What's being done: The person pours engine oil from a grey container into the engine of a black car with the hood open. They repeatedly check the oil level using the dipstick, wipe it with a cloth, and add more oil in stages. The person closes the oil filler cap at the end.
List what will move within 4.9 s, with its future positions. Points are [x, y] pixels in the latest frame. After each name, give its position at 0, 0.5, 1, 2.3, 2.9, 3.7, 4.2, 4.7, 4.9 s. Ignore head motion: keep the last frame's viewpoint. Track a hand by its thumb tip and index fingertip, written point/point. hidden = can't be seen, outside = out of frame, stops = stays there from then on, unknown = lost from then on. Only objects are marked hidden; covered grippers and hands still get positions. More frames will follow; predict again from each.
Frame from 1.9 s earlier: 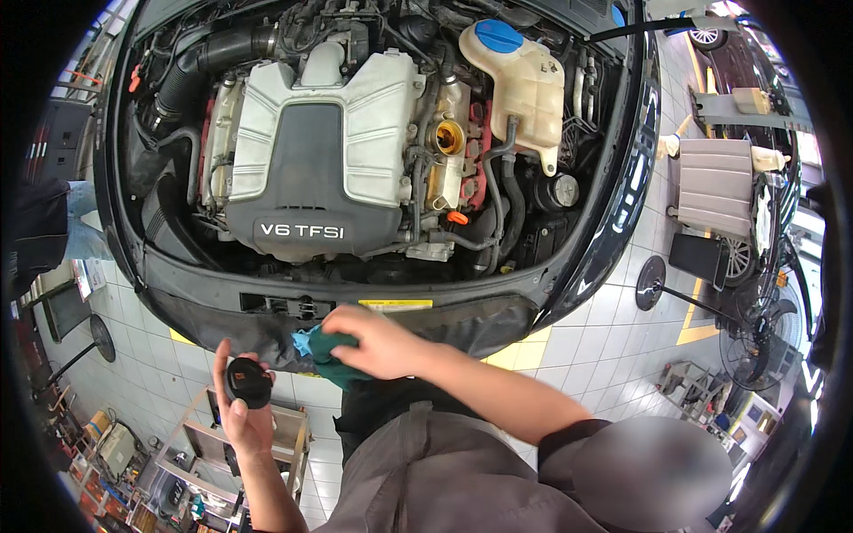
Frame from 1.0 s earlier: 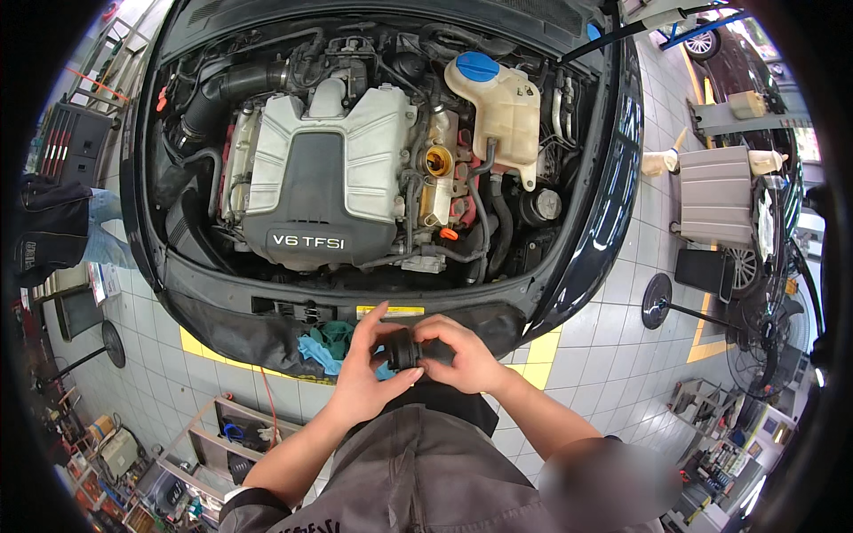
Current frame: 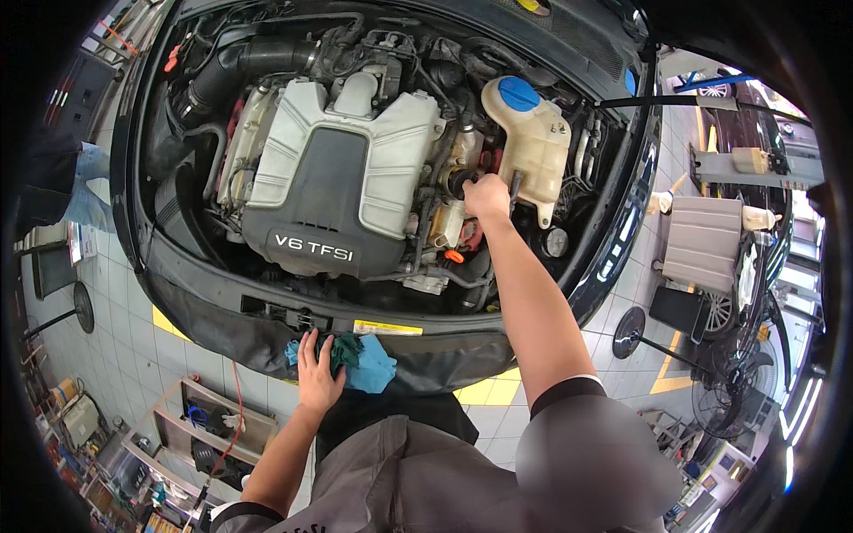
bunch of blue and green cloths: [352, 358] [351, 360] [350, 361] [351, 361] [349, 360] [350, 363] [351, 364] [341, 353] [313, 342]
left hand: [341, 369]/[330, 337] [341, 369]/[331, 337] [340, 369]/[330, 337] [339, 369]/[330, 338] [350, 378]/[323, 346] [354, 376]/[333, 345] [366, 380]/[335, 345] [331, 361]/[317, 338] [305, 361]/[293, 335]
right hand: [466, 182]/[474, 193] [463, 178]/[469, 191] [469, 183]/[470, 189] [468, 193]/[472, 181] [462, 194]/[472, 184] [470, 190]/[472, 189] [470, 193]/[482, 193] [480, 320]/[481, 315] [465, 407]/[466, 392]

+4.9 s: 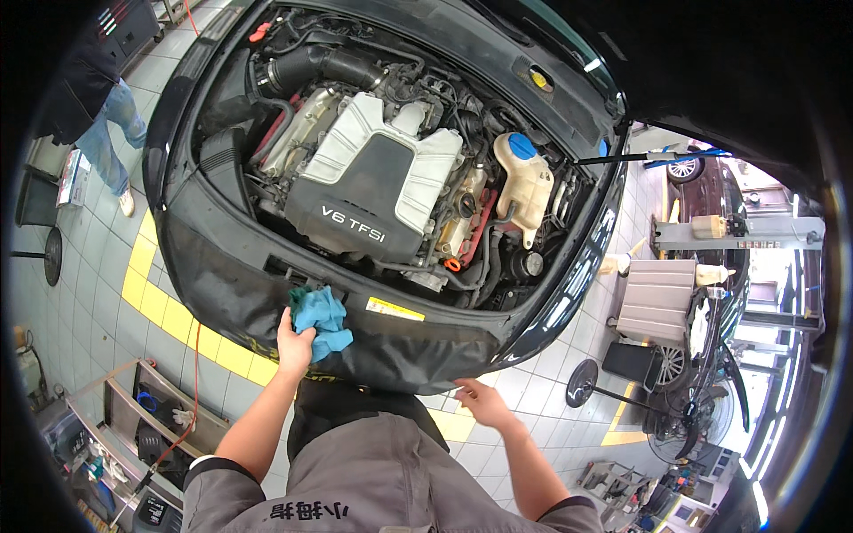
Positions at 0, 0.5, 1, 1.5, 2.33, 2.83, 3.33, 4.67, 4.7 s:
bunch of blue and green cloths: [320, 317] [354, 370] [237, 488] outside outside [114, 528] [120, 528] hidden hidden
left hand: [312, 331]/[304, 305] [338, 436]/[312, 411] outside outside unknown
right hand: [456, 390]/[456, 379] [363, 438]/[353, 406] [243, 527]/[231, 519] outside unknown

